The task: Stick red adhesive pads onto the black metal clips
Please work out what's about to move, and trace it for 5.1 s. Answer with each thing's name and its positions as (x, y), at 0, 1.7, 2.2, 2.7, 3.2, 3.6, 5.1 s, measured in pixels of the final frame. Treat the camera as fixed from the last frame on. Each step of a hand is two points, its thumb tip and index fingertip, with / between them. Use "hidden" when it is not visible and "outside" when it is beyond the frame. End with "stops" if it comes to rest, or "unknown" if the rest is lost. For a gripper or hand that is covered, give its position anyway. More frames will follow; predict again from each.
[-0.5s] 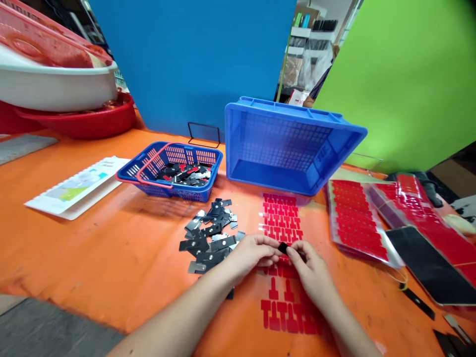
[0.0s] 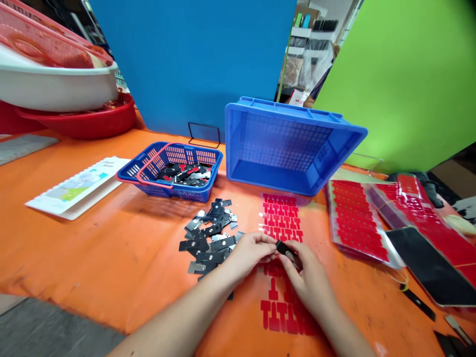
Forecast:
black metal clip: (287, 252) hidden hidden hidden (467, 256) stops
left hand: (278, 246)/(277, 246) (290, 288)/(298, 291) (275, 265)/(284, 262) (217, 232)/(214, 228) (273, 239)/(274, 246) (275, 245)/(278, 247) (277, 258)/(278, 234)

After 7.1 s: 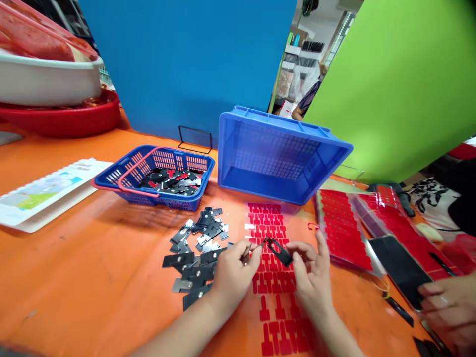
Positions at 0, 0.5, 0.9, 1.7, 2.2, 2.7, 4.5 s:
black metal clip: (246, 257) (251, 274) (257, 292) (266, 289) (253, 261) (255, 259) (250, 260)
red adhesive pad: (312, 226) (303, 222) (306, 222) (304, 221) (301, 220) (306, 220) hidden
left hand: (258, 251)/(256, 261) (258, 265)/(264, 258) (266, 277)/(275, 271) (277, 288)/(283, 263) (267, 258)/(261, 272) (270, 261)/(259, 269) (253, 243)/(265, 249)
right hand: (297, 256)/(316, 232) (286, 257)/(309, 230) (289, 255)/(311, 229) (286, 252)/(308, 227) stops

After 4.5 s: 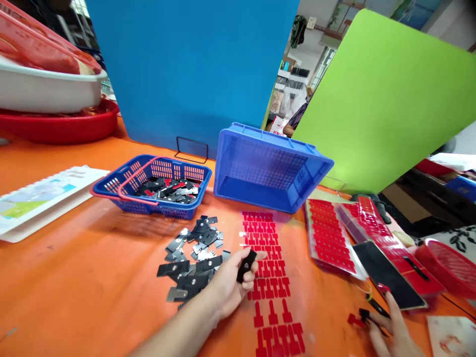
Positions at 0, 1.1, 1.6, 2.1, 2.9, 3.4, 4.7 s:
black metal clip: (246, 266) (256, 259) (260, 265) (265, 281) (264, 264) stops
left hand: (249, 249)/(260, 254) (261, 269)/(264, 254) (266, 275)/(267, 256) (271, 270)/(276, 266) (269, 273)/(270, 257) stops

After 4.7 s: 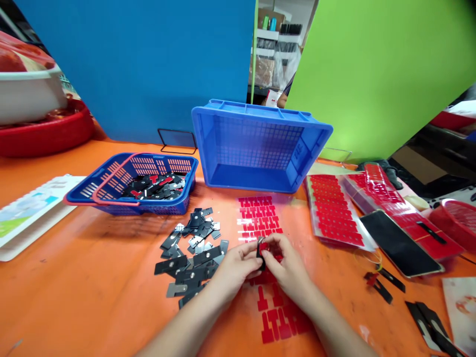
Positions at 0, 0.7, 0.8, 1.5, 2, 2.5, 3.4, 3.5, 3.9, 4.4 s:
black metal clip: (260, 253) (260, 254) (260, 254) (260, 253) (263, 259) (264, 259) (262, 260) (264, 260) (264, 260) (185, 233)
left hand: (265, 260)/(267, 241) (266, 260)/(267, 242) (266, 260)/(268, 242) (266, 257)/(267, 246) (269, 259)/(270, 250) (270, 259)/(270, 251) (269, 259)/(269, 254) (269, 260)/(269, 257) (270, 263)/(273, 259) (187, 219)/(185, 220)
right hand: (267, 252)/(263, 245) (267, 253)/(262, 247) (267, 253)/(262, 247) (269, 252)/(262, 246) (270, 246)/(267, 247) (271, 245)/(269, 248) (266, 247)/(268, 238) (262, 249)/(266, 237) (271, 237)/(266, 249) (240, 254)/(230, 250)

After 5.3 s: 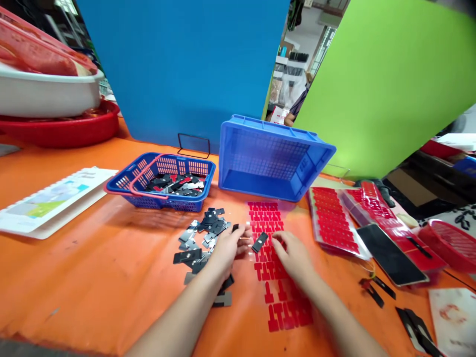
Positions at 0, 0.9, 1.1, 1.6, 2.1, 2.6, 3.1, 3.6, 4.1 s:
black metal clip: (235, 229) (250, 242) (254, 245) stops
black metal clip: (260, 242) (262, 246) (267, 249) (262, 244) (263, 244) (263, 245) (263, 246) (266, 248) (266, 249)
red adhesive pad: hidden hidden hidden hidden (269, 268) (286, 255) (276, 238) (271, 242) (283, 221)
left hand: (247, 228)/(251, 229) (267, 245)/(268, 245) (270, 246)/(271, 244) (264, 247)/(264, 238) (264, 246)/(265, 239) (264, 248)/(265, 239) (264, 248)/(264, 239) (265, 251)/(266, 243) (266, 251)/(267, 243)
right hand: (273, 240)/(269, 238) (289, 274)/(283, 274) (285, 282)/(278, 274) (274, 271)/(271, 268) (274, 272)/(270, 269) (287, 263)/(284, 257) (280, 240)/(282, 234) (273, 245)/(273, 240) (279, 240)/(282, 222)

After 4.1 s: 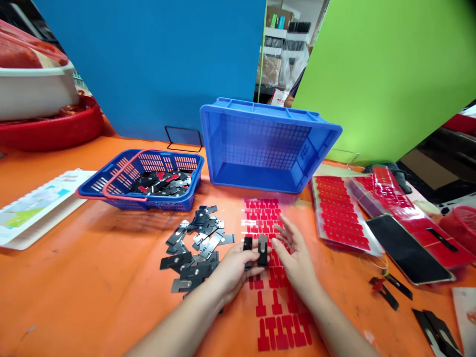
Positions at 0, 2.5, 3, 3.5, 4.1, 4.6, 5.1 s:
black metal clip: (248, 245) (254, 260) (206, 240) (221, 241) (242, 242) (239, 242) (248, 247)
red adhesive pad: (280, 219) hidden hidden hidden (282, 236) (284, 235) (276, 240)
black metal clip: hidden hidden hidden (236, 251) (259, 251) (258, 245) (264, 250)
left hand: (261, 255)/(263, 244) (265, 261)/(273, 259) (209, 242)/(204, 243) (237, 245)/(230, 255) (258, 244)/(254, 251) (257, 247)/(256, 246) (268, 257)/(264, 245)

